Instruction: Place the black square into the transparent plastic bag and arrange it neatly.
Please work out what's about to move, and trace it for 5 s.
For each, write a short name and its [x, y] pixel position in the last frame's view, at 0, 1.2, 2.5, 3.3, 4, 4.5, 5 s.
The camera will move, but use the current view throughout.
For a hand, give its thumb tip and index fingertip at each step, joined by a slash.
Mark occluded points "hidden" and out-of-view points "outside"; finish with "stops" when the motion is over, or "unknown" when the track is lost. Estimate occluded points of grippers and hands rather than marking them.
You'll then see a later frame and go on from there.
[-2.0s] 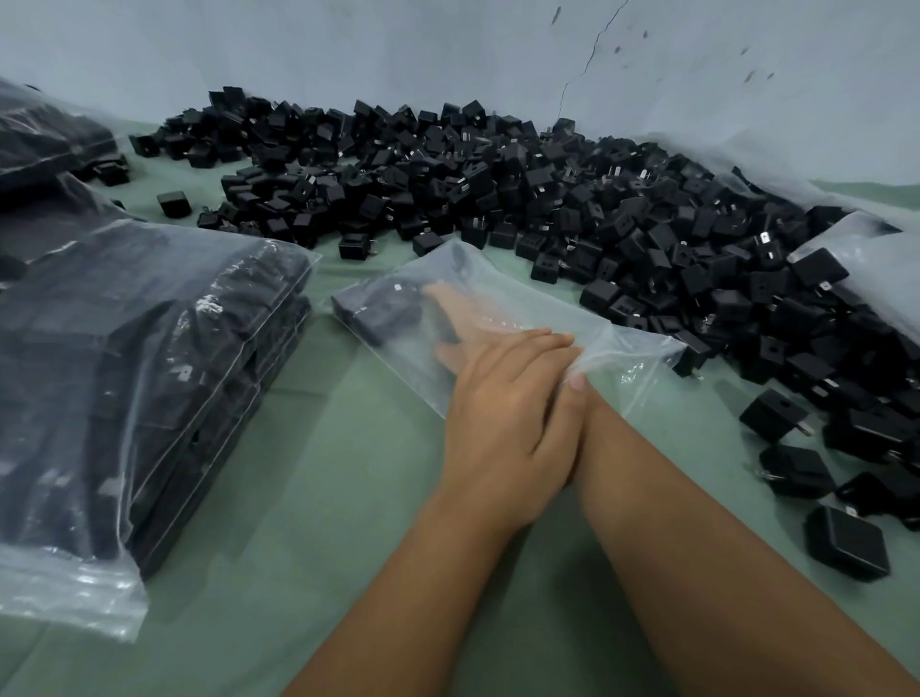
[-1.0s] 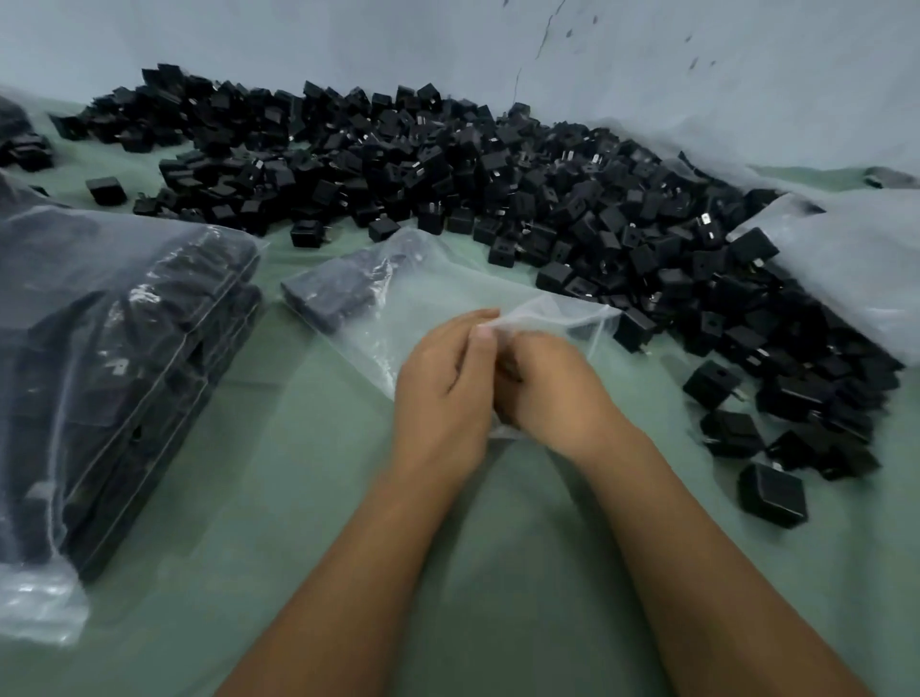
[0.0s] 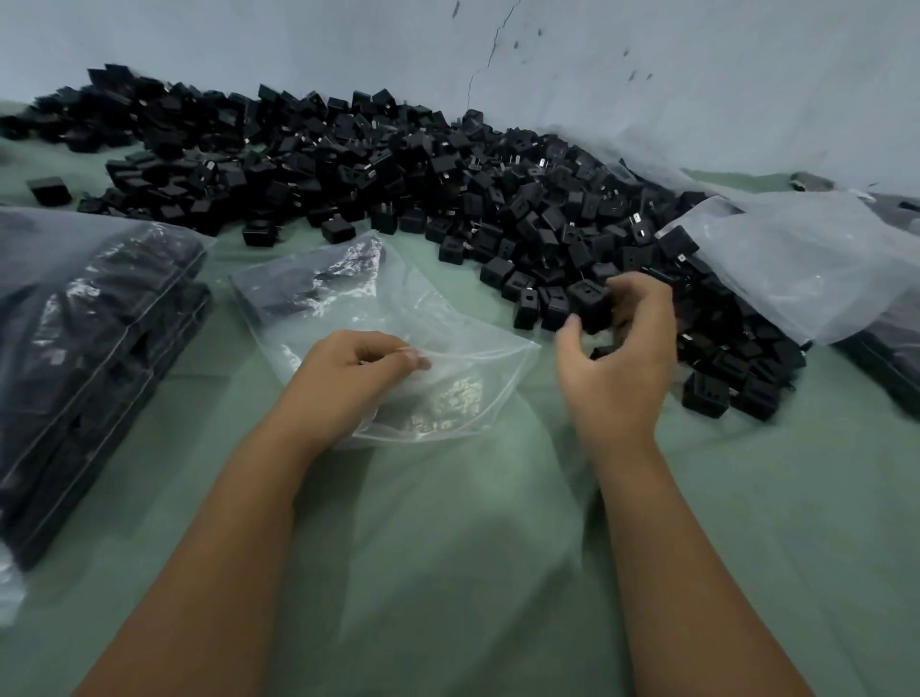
transparent zip bag: [381, 331] [366, 306] [356, 304] [378, 324] [377, 317] [377, 311] [372, 308]
black cube charger: [589, 302] [429, 388] hidden hidden hidden hidden hidden
black cube charger: [567, 365] [567, 365] [567, 365] [564, 316] [417, 394] [409, 373] [409, 355]
left hand: [422, 355]/[431, 366] [423, 339]/[458, 311] [423, 331]/[450, 305] [414, 331]/[449, 339] [392, 315]/[430, 318] [372, 314]/[415, 312] [404, 322]/[442, 314]
right hand: [575, 313]/[605, 281] [407, 384]/[403, 385] [430, 356]/[425, 368] [561, 330]/[559, 277] [458, 396]/[437, 391] [423, 391]/[427, 374] [418, 396]/[405, 379]

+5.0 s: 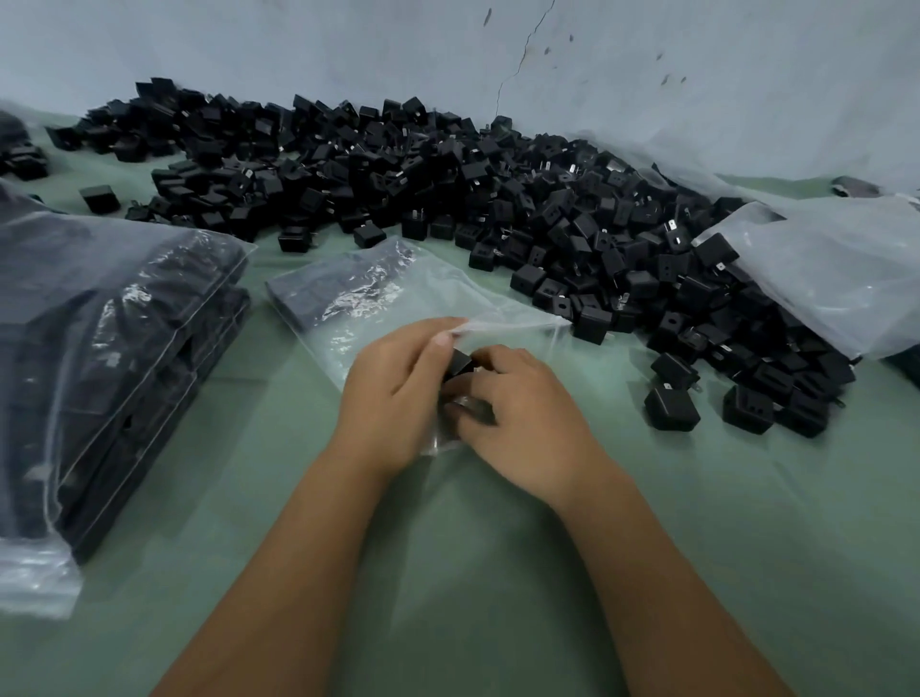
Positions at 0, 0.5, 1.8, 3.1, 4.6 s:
black cube charger: [671, 407] [671, 407] [697, 369] [484, 367] hidden
left hand: [441, 331]/[478, 322] [464, 339]/[483, 320] [453, 343]/[482, 351] [456, 333]/[481, 323] [478, 334]/[509, 309]

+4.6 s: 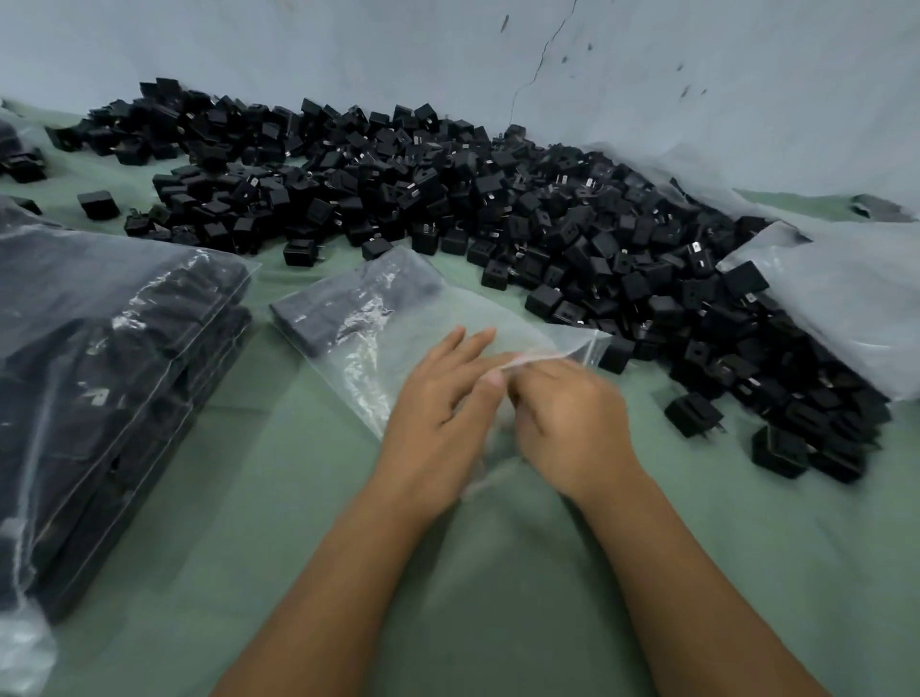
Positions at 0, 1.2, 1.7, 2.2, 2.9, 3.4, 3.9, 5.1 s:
transparent zip bag: [428, 338] [433, 349] [427, 343] [416, 338] [427, 337] [430, 344] [433, 345] [422, 381]
black cube charger: [693, 414] [480, 435] [467, 409] [455, 386] [436, 392] [391, 379] hidden hidden
black cube charger: [615, 354] [615, 354] [615, 354] [615, 354] [615, 354] [615, 354] [615, 354] [614, 400]
left hand: [498, 370]/[531, 344] [460, 361]/[493, 362] [504, 392]/[515, 368] [435, 344]/[466, 333] [415, 347]/[450, 329] [528, 414]/[541, 380] [530, 405]/[546, 369] [475, 459]/[486, 396]
right hand: [529, 386]/[520, 391] [530, 453]/[495, 458] [470, 449]/[446, 431] [480, 389]/[443, 372] [470, 415]/[429, 388] [482, 414]/[439, 438] unknown

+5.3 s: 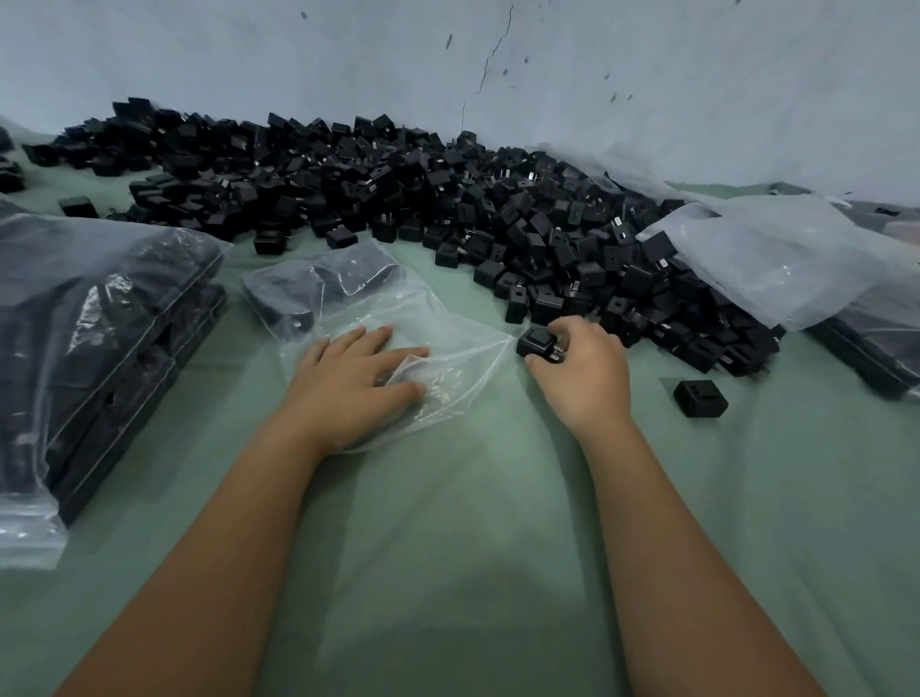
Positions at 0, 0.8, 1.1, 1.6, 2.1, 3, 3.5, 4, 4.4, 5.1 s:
transparent zip bag: [377, 323] [373, 322] [369, 321] [361, 313] [370, 308] [352, 300] [351, 299] [357, 311] [374, 324] [372, 330]
black cube charger: [539, 343] [422, 377] [419, 378] [407, 373] [414, 391] [299, 312] hidden hidden hidden hidden
black cube charger: [700, 398] [700, 398] [700, 398] [700, 398] [700, 398] [700, 398] [700, 398] [700, 398] [653, 376] [577, 341]
left hand: [422, 385]/[434, 345] [408, 343]/[418, 352] [399, 342]/[418, 353] [389, 329]/[410, 332] [412, 351]/[445, 321] [436, 344]/[460, 315] [429, 335]/[458, 315] [428, 352]/[432, 288] [430, 356]/[440, 325] [417, 340]/[434, 339]
right hand: [531, 349]/[550, 319] [458, 355]/[446, 356] [449, 394]/[432, 393] [445, 401]/[425, 397] [411, 396]/[399, 389] [422, 326]/[435, 295] unknown

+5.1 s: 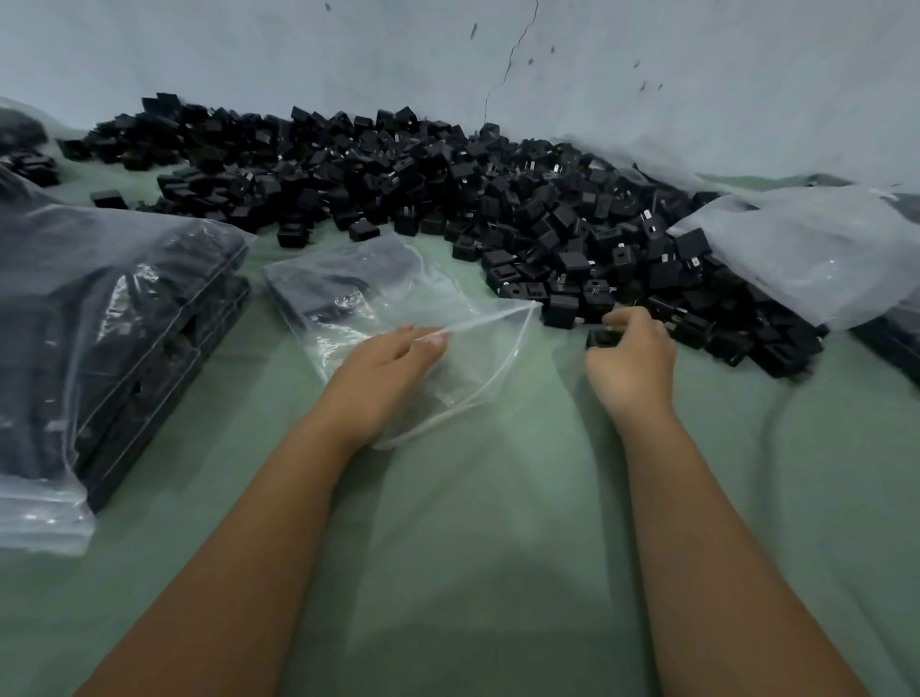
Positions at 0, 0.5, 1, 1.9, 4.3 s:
transparent zip bag: [395, 323] [387, 321] [397, 312] [396, 313] [371, 297]
black cube charger: [604, 338] [453, 327] [437, 388] [430, 375] hidden
left hand: [441, 334]/[458, 333] [419, 318]/[434, 349] [444, 336]/[478, 335] [434, 332]/[459, 303] [445, 325]/[468, 283]
right hand: [606, 352]/[606, 315] [457, 320]/[455, 315] [448, 358]/[444, 358] [429, 379]/[434, 371] [426, 308]/[428, 291]

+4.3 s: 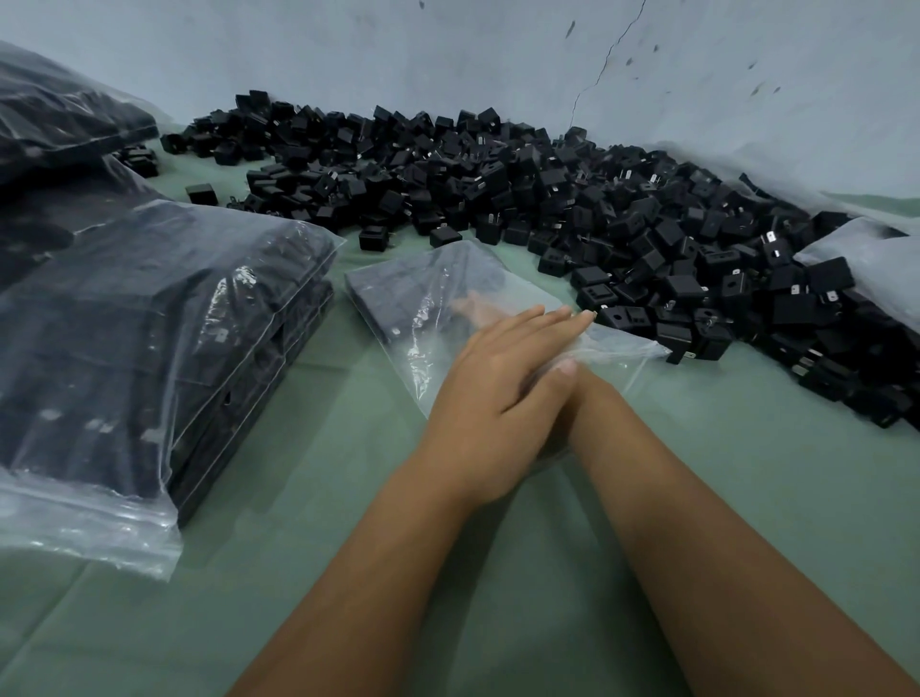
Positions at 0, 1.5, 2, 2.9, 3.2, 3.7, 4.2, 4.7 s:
transparent zip bag: [474, 319] [484, 336] [487, 337] [488, 327] [485, 326] [493, 347] [493, 346] [494, 328]
black cube charger: hidden [533, 399] [540, 378] [480, 287] hidden hidden hidden hidden
black cube charger: [712, 339] [712, 339] [712, 339] [712, 339] [712, 339] [703, 334] [714, 339] [538, 379]
left hand: [560, 359]/[584, 310] [538, 355]/[541, 356] [522, 348]/[549, 332] [578, 375]/[591, 341] [569, 371]/[588, 338] [571, 418]/[577, 369] [569, 413]/[584, 382] [502, 329]/[530, 311]
right hand: [520, 329]/[519, 309] [554, 378]/[556, 380] [548, 425]/[519, 398] [542, 366]/[529, 334] unknown

